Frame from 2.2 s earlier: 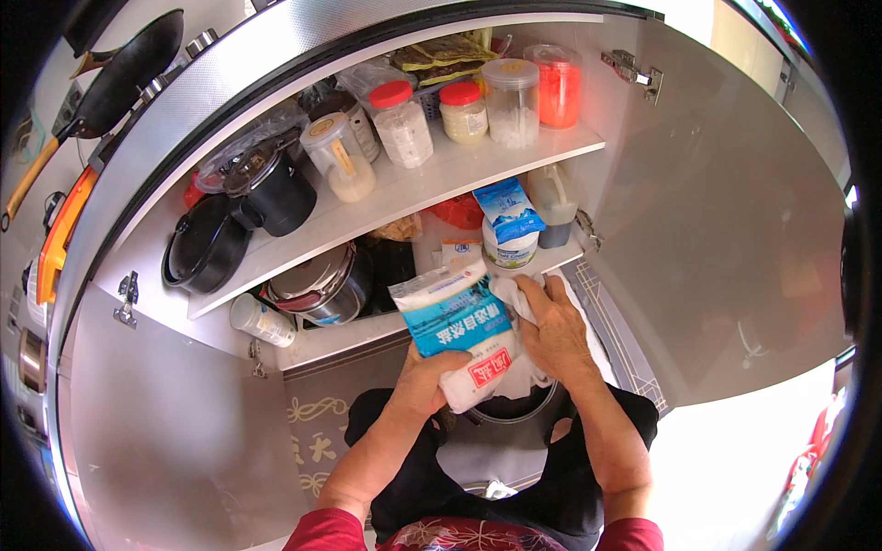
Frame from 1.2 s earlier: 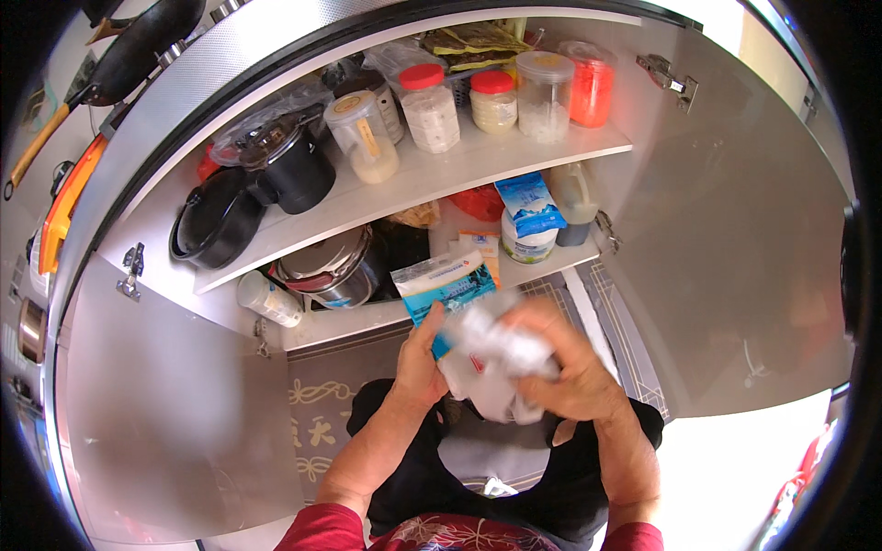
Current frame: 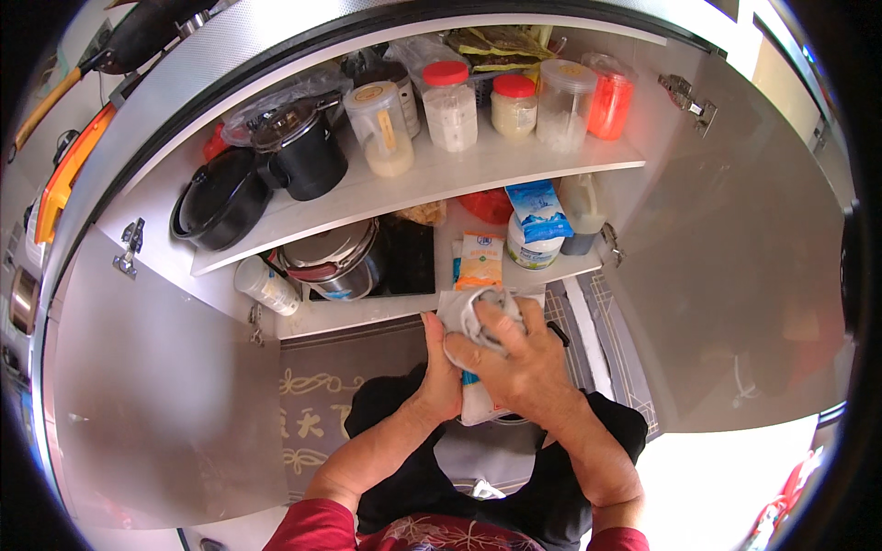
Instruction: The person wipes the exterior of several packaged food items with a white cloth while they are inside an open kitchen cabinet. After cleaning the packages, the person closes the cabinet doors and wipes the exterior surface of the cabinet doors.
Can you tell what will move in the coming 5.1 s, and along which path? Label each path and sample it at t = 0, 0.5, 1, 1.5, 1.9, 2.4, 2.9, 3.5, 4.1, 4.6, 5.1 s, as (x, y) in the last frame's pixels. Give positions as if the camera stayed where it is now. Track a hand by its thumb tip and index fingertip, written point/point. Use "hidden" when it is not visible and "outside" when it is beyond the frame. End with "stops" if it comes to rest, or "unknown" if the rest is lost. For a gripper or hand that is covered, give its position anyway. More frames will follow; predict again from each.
teal and white salt bag: (474, 375) (476, 301) (479, 335) (437, 309) (489, 302) (481, 339) (451, 303) (453, 294) (492, 324) (447, 317) (446, 344)
white cloth: (480, 317) (468, 345) (528, 299) (519, 341) (459, 341) (524, 307) (541, 327) (471, 358) (550, 360) (464, 353) (487, 331)
left hand: (419, 310)/(493, 298) (410, 298)/(471, 278) (439, 303)/(474, 288) (389, 290)/(413, 262) (406, 305)/(470, 285) (444, 309)/(468, 277) (416, 290)/(442, 270) (418, 291)/(451, 276) (461, 305)/(484, 289) (434, 297)/(473, 281) (443, 288)/(483, 271)
right hand: (482, 353)/(457, 337) (484, 373)/(459, 358) (533, 327)/(525, 296) (525, 370)/(511, 333) (473, 373)/(447, 352) (530, 318)/(533, 279) (550, 336)/(557, 300) (486, 393)/(467, 364) (529, 342)/(526, 306) (472, 391)/(464, 366) (501, 367)/(491, 333)

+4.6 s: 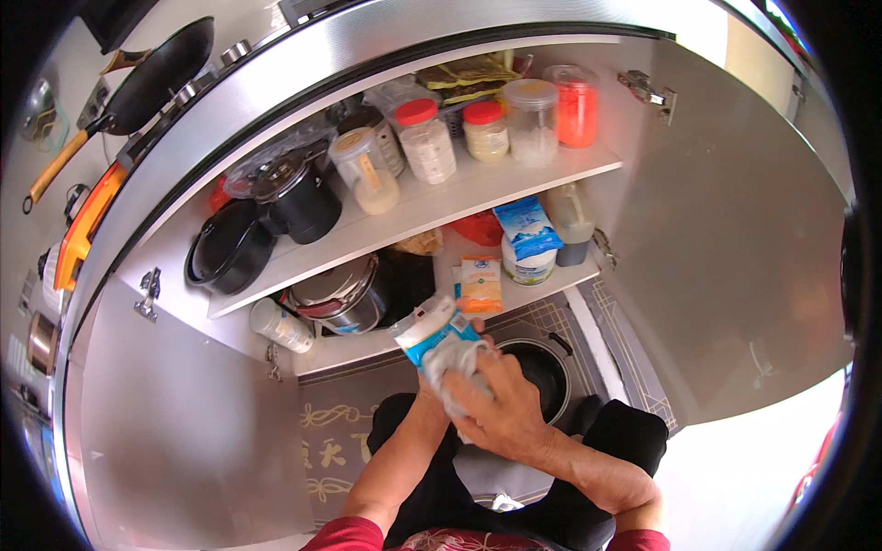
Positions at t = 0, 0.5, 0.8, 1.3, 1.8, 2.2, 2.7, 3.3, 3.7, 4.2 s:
teal and white salt bag: (441, 337) (443, 362) (459, 369) (461, 403) (439, 373) (455, 371) (471, 341) (419, 354) (421, 350) (435, 349)
white cloth: (453, 366) (470, 344) (513, 321) (452, 346) (449, 353) (491, 308) (421, 371) (477, 367) (478, 375) (502, 381)
left hand: (426, 320)/(462, 302) (434, 311)/(471, 291) (454, 320)/(487, 301) (464, 322)/(500, 308) (425, 312)/(476, 292) (431, 322)/(475, 296) (445, 318)/(489, 301) (384, 312)/(427, 278) (384, 311)/(421, 277) (410, 312)/(448, 297)
right hand: (466, 402)/(452, 378) (488, 376)/(474, 346) (523, 339)/(515, 303) (468, 380)/(448, 354) (466, 393)/(440, 368) (498, 338)/(488, 301) (445, 399)/(414, 378) (484, 406)/(465, 372) (486, 408)/(468, 380) (504, 356)/(503, 327)

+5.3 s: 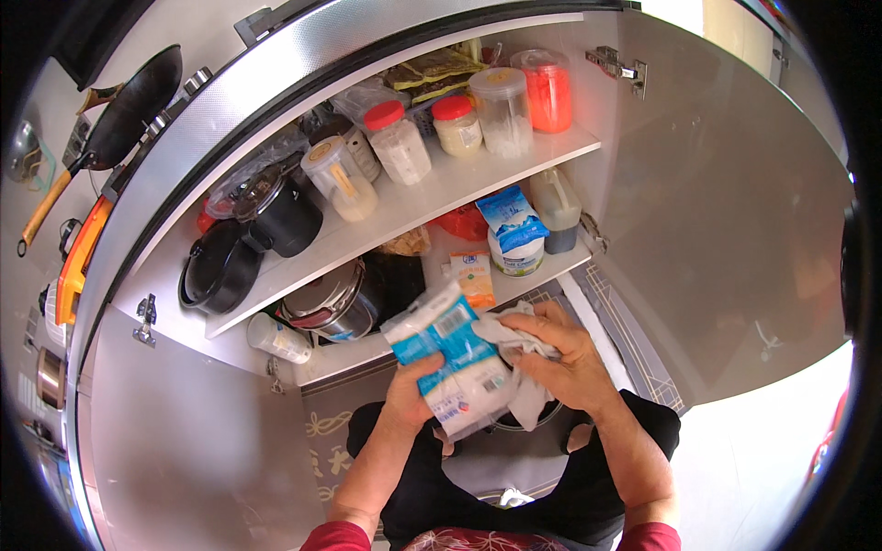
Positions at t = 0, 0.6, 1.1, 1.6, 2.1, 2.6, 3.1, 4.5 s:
teal and white salt bag: (452, 358) (455, 353) (470, 373) (432, 329) (455, 319) (454, 326) (451, 326) (474, 352)
white cloth: (521, 353) (499, 371) (470, 324) (473, 343) (519, 347) (541, 355) (501, 322) (531, 364)
left hand: (441, 358)/(449, 328) (435, 335)/(464, 324) (427, 332)/(490, 316) (370, 329)/(422, 298) (440, 340)/(451, 313) (447, 327)/(461, 311) (429, 326)/(465, 309) (469, 345)/(470, 331)
right hand: (514, 362)/(506, 320) (507, 402)/(482, 376) (480, 359)/(460, 335) (476, 387)/(460, 363) (517, 355)/(514, 321) (537, 337)/(541, 305) (501, 353)/(487, 320) (539, 394)/(519, 381)

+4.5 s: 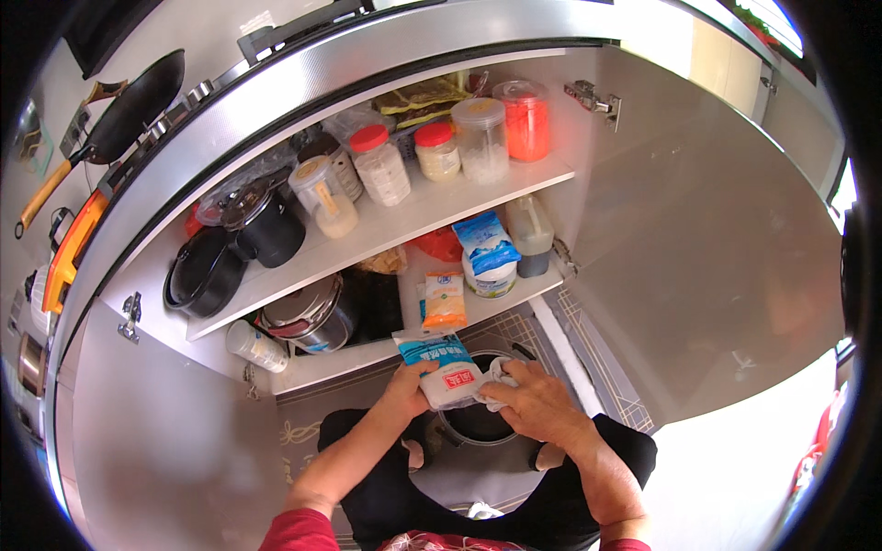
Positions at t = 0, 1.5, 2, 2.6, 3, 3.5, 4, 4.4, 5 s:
teal and white salt bag: (442, 366) (500, 242) (488, 240) stops
white cloth: (496, 380) (494, 391) (485, 395) (480, 394) (486, 385) (507, 328) (495, 303) (478, 299) (421, 325)
orange and white salt bag: (444, 300) (444, 300) (444, 300) (437, 304) (460, 312) (478, 334) (465, 355) (457, 354) (440, 374)
left hand: (439, 361)/(441, 348) (497, 252)/(487, 230) (440, 310)/(422, 301) (447, 324)/(426, 316) (453, 329)/(449, 314) (443, 365)/(460, 334) (469, 370)/(476, 329) (477, 379)/(480, 340) (458, 379)/(464, 341)
right hand: (504, 408)/(484, 395) (494, 418)/(490, 410) (488, 422)/(483, 411) (485, 423)/(473, 410) (489, 412)/(486, 405) (513, 349)/(511, 312) (492, 345)/(486, 308) (491, 340)/(474, 309) (438, 362)/(422, 335)

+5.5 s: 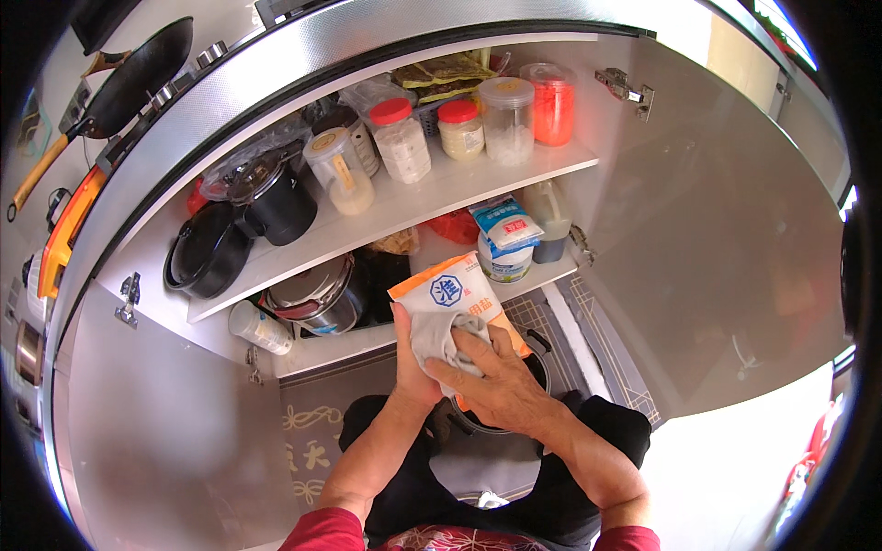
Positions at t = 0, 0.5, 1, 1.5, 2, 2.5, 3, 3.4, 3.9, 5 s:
white cloth: (445, 343) (497, 305) (433, 352) (452, 301) (496, 350) (491, 378) (502, 323) (474, 369) (453, 317) (464, 285)
orange and white salt bag: (459, 311) (430, 316) (436, 309) (435, 339) (432, 319) (442, 301) (441, 305) (438, 320) (466, 370) (460, 358)
left hand: (388, 305)/(454, 290) (366, 298)/(417, 274) (365, 309)/(433, 288) (405, 320)/(453, 299) (433, 319)/(437, 294) (424, 299)/(428, 277) (432, 298)/(461, 294) (382, 298)/(447, 279) (402, 316)/(460, 298) (429, 313)/(477, 302)
right hand: (464, 385)/(435, 367) (502, 340)/(489, 300) (451, 384)/(426, 362) (458, 340)/(441, 309) (496, 328)/(502, 295) (485, 345)/(481, 325) (493, 352)/(493, 331) (484, 393)/(475, 371) (460, 356)/(439, 332) (480, 325)/(465, 281)

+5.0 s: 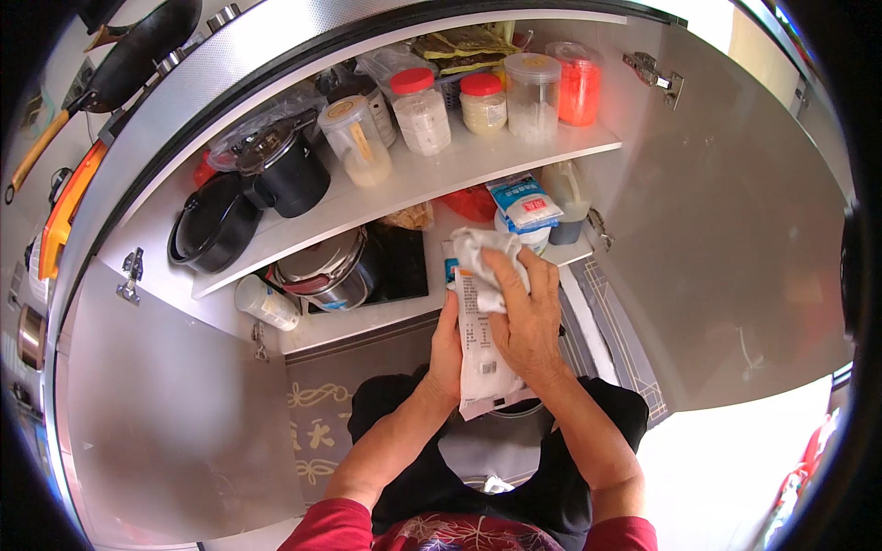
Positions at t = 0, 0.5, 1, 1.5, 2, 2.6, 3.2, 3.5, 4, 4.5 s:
white cloth: (488, 262) (438, 356) (532, 273) (505, 330) (499, 298) (475, 343) (459, 313) (510, 330) (500, 323) (523, 313)
orange and white salt bag: (485, 339) (449, 292) (472, 317) (420, 295) (436, 296) (429, 295) (486, 317) (456, 310) (462, 308) (491, 322)
left hand: (448, 290)/(498, 280) (379, 273)/(446, 245) (430, 307)/(461, 265) (377, 288)/(425, 238) (393, 289)/(431, 246) (353, 278)/(431, 238) (449, 294)/(492, 278) (416, 285)/(468, 264) (447, 285)/(461, 255) (482, 305)/(466, 265)
right hand: (502, 305)/(489, 258) (454, 390)/(425, 364) (531, 290)/(532, 246) (517, 358)/(503, 317) (501, 340)/(493, 290) (494, 379)/(473, 336) (480, 365)/(450, 327) (524, 357)/(502, 316) (495, 343)/(500, 299) (502, 312)/(499, 300)

